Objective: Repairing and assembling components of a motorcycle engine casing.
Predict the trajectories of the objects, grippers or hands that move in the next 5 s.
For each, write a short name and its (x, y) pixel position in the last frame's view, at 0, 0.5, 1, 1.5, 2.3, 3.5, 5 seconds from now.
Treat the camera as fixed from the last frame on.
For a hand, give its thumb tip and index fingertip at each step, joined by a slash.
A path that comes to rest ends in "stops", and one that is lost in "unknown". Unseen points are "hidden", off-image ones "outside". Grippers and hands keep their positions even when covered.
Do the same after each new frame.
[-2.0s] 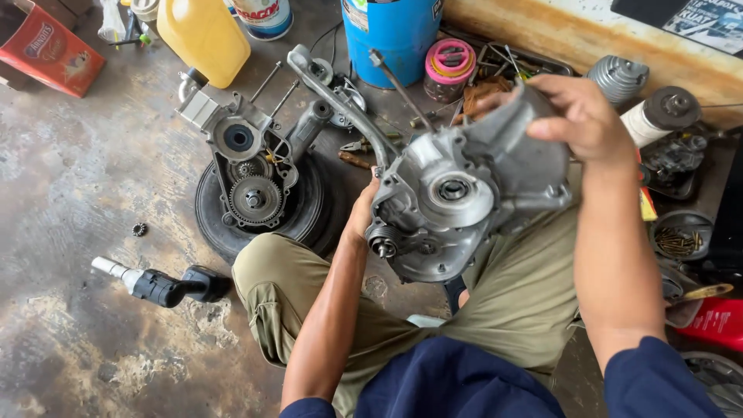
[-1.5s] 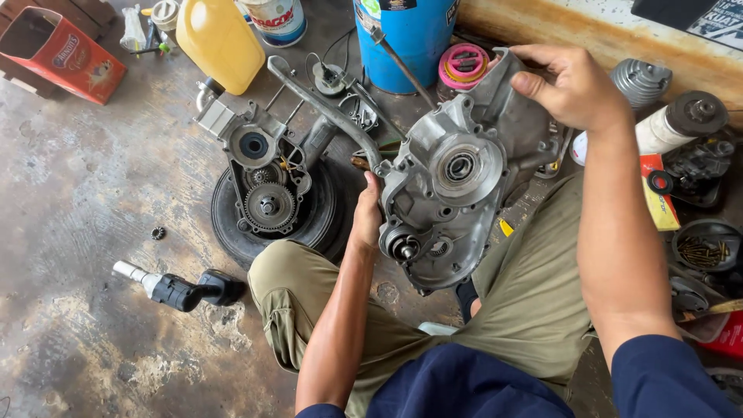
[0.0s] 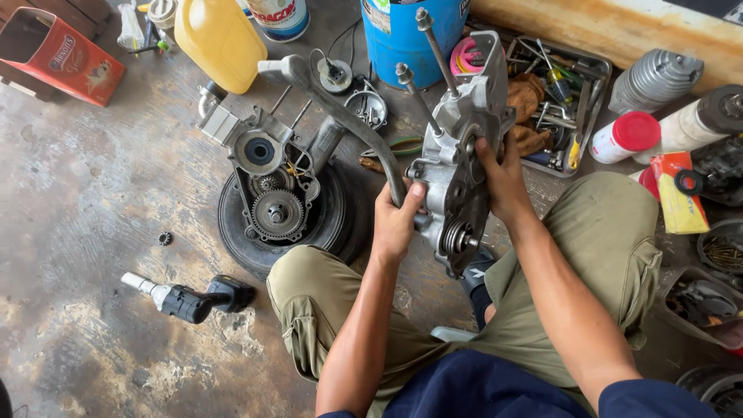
silver engine casing half with kick-start lever: (467, 159) (467, 158) (489, 164) (492, 165) (440, 169) (422, 154) (437, 139)
left hand: (421, 184)/(418, 193) (421, 192)/(413, 186) (425, 216)/(408, 182) (428, 221)/(412, 182) (378, 192)/(397, 205) (386, 168)/(396, 188) (399, 152)/(411, 173)
right hand: (476, 133)/(501, 120) (481, 135)/(525, 109) (513, 154)/(562, 121) (516, 151)/(552, 117) (462, 140)/(462, 134) (581, 147)/(575, 142) (491, 153)/(494, 150)

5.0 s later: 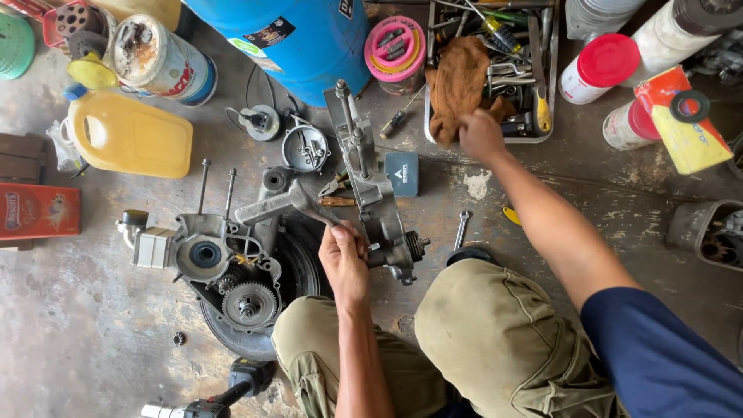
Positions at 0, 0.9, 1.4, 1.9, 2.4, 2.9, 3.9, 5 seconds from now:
silver engine casing half with kick-start lever: (371, 192) (364, 184) (364, 186) (363, 194) (333, 245) (321, 285) (328, 307) (358, 303)
brown rag: (459, 85) (519, 44) (510, 71) stops
yellow utility knife: (512, 215) (512, 215) (512, 215) (525, 217) (619, 220) outside outside outside
left hand: (333, 229)/(357, 239) (328, 233)/(352, 237) (322, 239)/(350, 241) (324, 247)/(349, 251) (280, 305)/(315, 289) (229, 380)/(287, 352) (263, 332)/(305, 279) (288, 306)/(333, 266)
right hand: (459, 131)/(461, 126) (518, 64)/(548, 40) (524, 107)/(521, 99) (531, 232)/(540, 213) (691, 149)/(666, 119) outside/(509, 408) (406, 326)/(402, 284) (421, 301)/(418, 270)

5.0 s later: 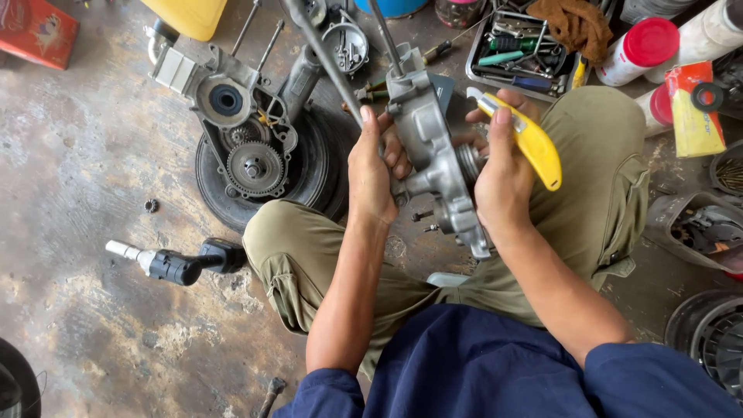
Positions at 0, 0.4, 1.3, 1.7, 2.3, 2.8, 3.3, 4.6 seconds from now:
silver engine casing half with kick-start lever: (427, 128) (447, 110) (560, 130) (555, 133) (554, 141) (556, 148) (562, 146) (553, 145)
yellow utility knife: (526, 137) (540, 173) (518, 212) (533, 174) (593, 152) (591, 127) (570, 146) (487, 170)
left hand: (359, 111)/(394, 111) (361, 120)/(403, 116) (440, 97)/(465, 142) (450, 98)/(457, 101) (455, 136)/(454, 96) (463, 170)/(451, 112) (464, 182)/(479, 134) (469, 187)/(480, 129)
right hand: (510, 109)/(507, 92) (524, 144)/(528, 111) (509, 182)/(530, 158) (485, 168)/(501, 146) (535, 207)/(590, 118) (560, 194)/(604, 112) (546, 187)/(580, 133) (520, 197)/(507, 169)

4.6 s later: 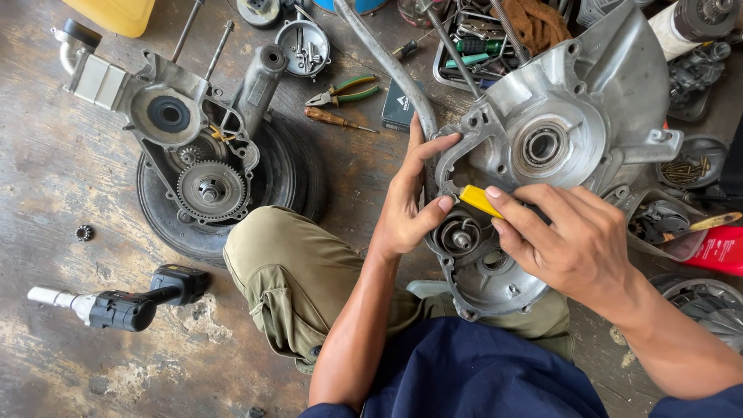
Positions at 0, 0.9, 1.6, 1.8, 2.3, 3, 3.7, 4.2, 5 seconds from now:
yellow utility knife: (484, 202) (478, 199) (480, 196) (480, 195) (476, 193) (480, 191) (474, 190) (475, 192) (494, 190)
left hand: (451, 207)/(457, 141) (452, 201)/(457, 138) (454, 199)/(457, 138) stops
right hand: (503, 213)/(491, 186) (493, 207)/(487, 190) (493, 205)/(492, 190) (493, 204)/(491, 189) (489, 200)/(487, 188) (493, 201)/(492, 187) (491, 199)/(486, 186) (493, 202)/(489, 188) (504, 199)/(504, 168)

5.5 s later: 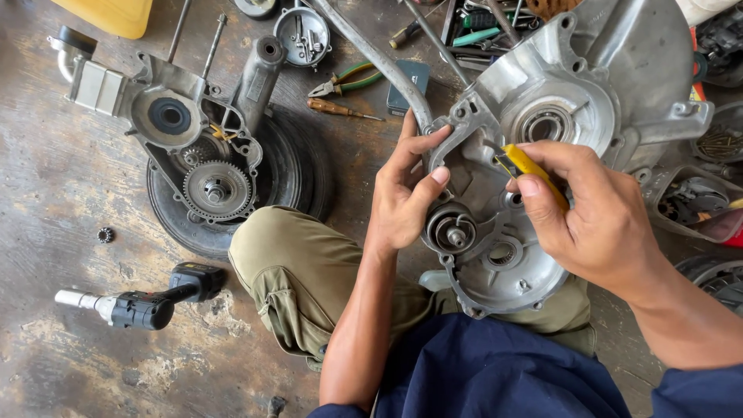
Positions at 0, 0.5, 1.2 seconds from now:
yellow utility knife: (534, 174) (488, 172) (476, 186)
left hand: (445, 180)/(448, 136) (445, 201)/(448, 133) (451, 198)/(450, 134)
right hand: (520, 185)/(531, 148) (484, 172)/(494, 152) (477, 187)/(482, 175)

